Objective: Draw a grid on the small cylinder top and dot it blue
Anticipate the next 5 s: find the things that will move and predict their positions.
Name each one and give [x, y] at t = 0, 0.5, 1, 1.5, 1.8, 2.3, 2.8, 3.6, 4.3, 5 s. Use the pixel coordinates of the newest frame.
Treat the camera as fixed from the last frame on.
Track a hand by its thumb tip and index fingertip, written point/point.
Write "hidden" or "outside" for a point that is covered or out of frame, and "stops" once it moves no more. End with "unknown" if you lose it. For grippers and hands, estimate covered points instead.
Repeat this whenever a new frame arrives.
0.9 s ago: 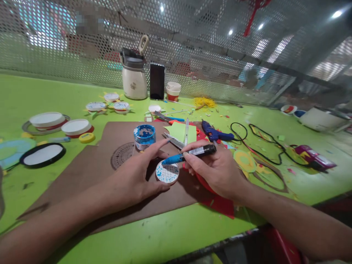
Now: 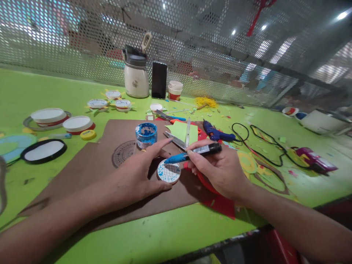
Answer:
right hand: [186, 153]/[186, 157] [180, 160]/[180, 158] [187, 155]/[186, 158] [182, 158]/[183, 158] [184, 157]/[183, 158] [184, 156]/[184, 159] [185, 154]/[187, 158] [183, 158]/[185, 161] [187, 153]/[187, 158] [187, 152]/[188, 156]

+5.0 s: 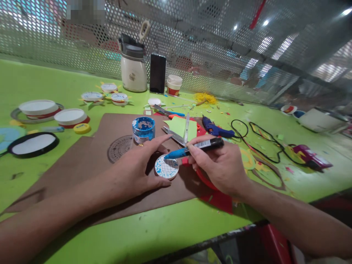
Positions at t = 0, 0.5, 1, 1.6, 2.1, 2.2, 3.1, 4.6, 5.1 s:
black marker with blue paint-coated tip: [194, 149] [190, 151] [193, 149] [188, 110] [150, 116] [153, 113] [194, 147] [187, 152] [186, 154]
left hand: [169, 178]/[171, 137] [168, 178]/[171, 137] [169, 179]/[170, 137] [167, 182]/[168, 142] [166, 181]/[169, 152] [166, 181]/[169, 148] [168, 180]/[169, 142] [169, 179]/[172, 136] [169, 179]/[171, 136]
right hand: [186, 148]/[186, 152] [181, 152]/[182, 155] [186, 149]/[186, 151] [179, 108]/[183, 110] [140, 118]/[150, 124] [144, 112]/[150, 118] [187, 144]/[189, 151] [180, 152]/[180, 155] [179, 157]/[178, 156]

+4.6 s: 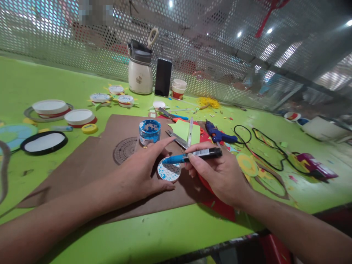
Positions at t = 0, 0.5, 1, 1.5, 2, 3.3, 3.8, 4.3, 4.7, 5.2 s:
black marker with blue paint-coated tip: [192, 156] [191, 158] [201, 153] [192, 155] [192, 158] [194, 158] [204, 152] [201, 154] [203, 150] [197, 153]
right hand: [185, 156]/[185, 159] [184, 161]/[183, 160] [195, 151]/[196, 155] [185, 156]/[186, 156] [184, 160]/[184, 158] [185, 160]/[184, 159] [197, 149]/[197, 153] [194, 152]/[195, 156] [198, 148]/[197, 154] [191, 153]/[190, 157]

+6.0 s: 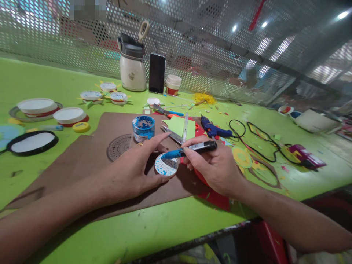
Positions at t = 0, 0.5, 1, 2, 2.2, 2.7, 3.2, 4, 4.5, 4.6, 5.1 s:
right hand: [182, 151]/[182, 154] [183, 148]/[183, 153] [183, 149]/[182, 154] [183, 148]/[184, 153] [186, 147]/[187, 151] [186, 147]/[186, 152] [188, 146]/[188, 152] [185, 147]/[184, 150] [184, 148]/[184, 150] [183, 148]/[182, 151] [182, 152]/[181, 153]

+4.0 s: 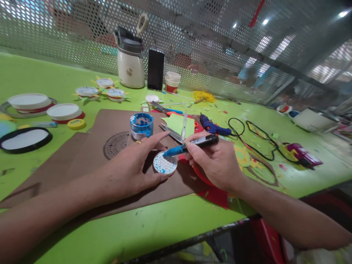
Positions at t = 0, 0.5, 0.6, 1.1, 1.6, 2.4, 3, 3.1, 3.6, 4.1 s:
right hand: [183, 145]/[183, 148] [182, 146]/[182, 148] [182, 146]/[181, 149] [180, 150]/[179, 151] [185, 147]/[185, 148] [181, 151]/[180, 150] [184, 151]/[182, 149] [183, 151]/[182, 149] [185, 148]/[184, 149] [180, 154]/[179, 151]

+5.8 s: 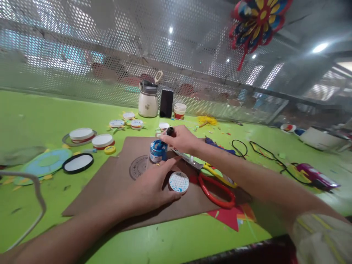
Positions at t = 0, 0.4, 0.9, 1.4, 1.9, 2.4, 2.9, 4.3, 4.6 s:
black marker with blue paint-coated tip: [166, 138] [174, 133] [205, 160] [205, 163] [216, 157] [210, 163] [206, 165] [208, 163] [208, 163]
left hand: [180, 192]/[185, 166] [181, 191]/[183, 165] [182, 191]/[182, 157] stops
right hand: [157, 137]/[169, 143] [166, 128]/[175, 137] [203, 152]/[202, 160] [200, 159]/[201, 163] [215, 148]/[213, 156] [206, 156]/[206, 164] [199, 160]/[203, 169] [203, 158]/[204, 164] [202, 159]/[203, 166]

